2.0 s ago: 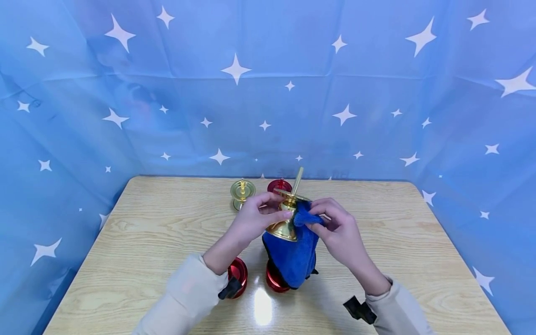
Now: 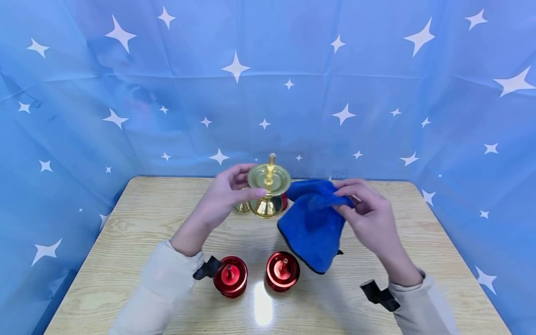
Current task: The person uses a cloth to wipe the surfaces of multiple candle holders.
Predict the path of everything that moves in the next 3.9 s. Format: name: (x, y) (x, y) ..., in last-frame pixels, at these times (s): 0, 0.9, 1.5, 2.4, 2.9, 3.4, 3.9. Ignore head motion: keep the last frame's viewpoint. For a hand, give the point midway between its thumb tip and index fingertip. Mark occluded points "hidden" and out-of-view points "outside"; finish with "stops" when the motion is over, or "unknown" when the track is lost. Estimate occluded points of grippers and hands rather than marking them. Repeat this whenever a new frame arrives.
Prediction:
gold candle holder: (268, 190) (237, 230) stops
gold candle holder: (242, 204) (242, 204) (242, 204) (221, 197) (231, 182) (275, 205) (287, 219)
blue cloth: (312, 224) (334, 239) (332, 245) (325, 253) (329, 241) (326, 217) (310, 237)
left hand: (269, 182) (238, 224) (234, 207) (223, 193) (232, 178) (276, 197) (290, 212)
right hand: (341, 202) (357, 212) (350, 220) (340, 231) (349, 217) (353, 198) (324, 219)

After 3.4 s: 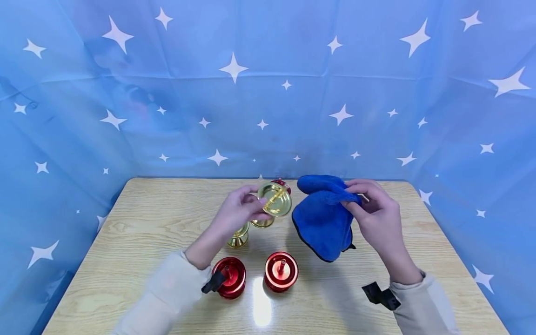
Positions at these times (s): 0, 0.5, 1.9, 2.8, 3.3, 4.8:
gold candle holder: (271, 203) (284, 217) (280, 226) (282, 225) (281, 223) (279, 228)
blue cloth: (323, 217) (308, 237) (299, 234) (298, 240) (299, 237) (301, 249)
left hand: (274, 197) (288, 212) (292, 223) (293, 220) (290, 223) (287, 227)
right hand: (351, 198) (321, 219) (299, 225) (302, 220) (305, 220) (303, 229)

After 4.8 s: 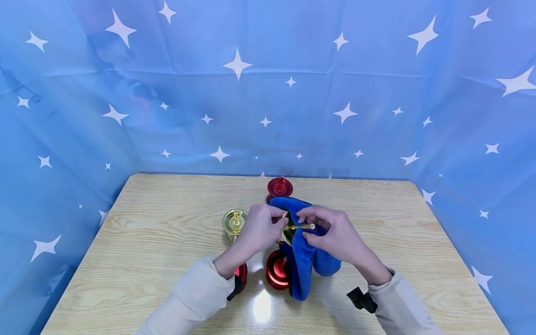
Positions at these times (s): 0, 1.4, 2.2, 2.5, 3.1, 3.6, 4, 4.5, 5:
gold candle holder: (286, 229) (286, 216) (293, 226) (289, 212) (294, 226) (290, 218) (291, 220) (293, 208) (295, 227)
blue cloth: (304, 248) (300, 240) (308, 247) (303, 233) (309, 246) (304, 241) (306, 245) (304, 242) (313, 243)
left hand: (290, 226) (289, 213) (295, 216) (292, 207) (298, 216) (294, 209) (300, 209) (295, 204) (298, 214)
right hand: (306, 228) (314, 224) (316, 220) (315, 223) (318, 217) (318, 219) (319, 212) (319, 216) (317, 216)

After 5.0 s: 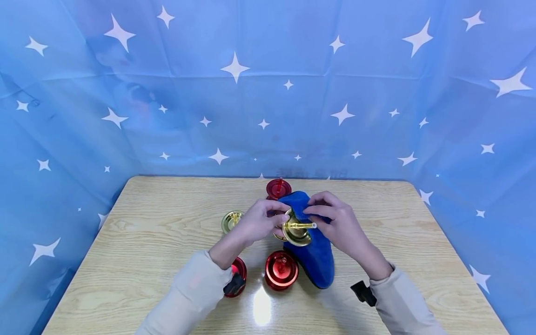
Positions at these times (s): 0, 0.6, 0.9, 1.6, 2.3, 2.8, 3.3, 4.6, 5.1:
gold candle holder: (293, 228) (287, 216) (290, 230) (288, 213) (292, 230) (286, 212) (291, 210) stops
left hand: (297, 214) (290, 205) (295, 214) (292, 203) (295, 220) (282, 201) (291, 199) (295, 209) (295, 209)

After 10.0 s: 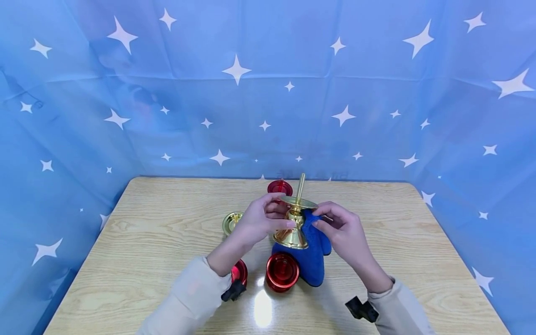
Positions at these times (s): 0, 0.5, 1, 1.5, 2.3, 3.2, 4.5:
gold candle holder: (295, 221) (292, 224) (271, 200) (233, 188) (237, 196) stops
left hand: (298, 209) (295, 206) (271, 191) (233, 182) (239, 194) (232, 181) (276, 193)
right hand: (320, 219) (317, 220) (324, 218) (332, 225) stops

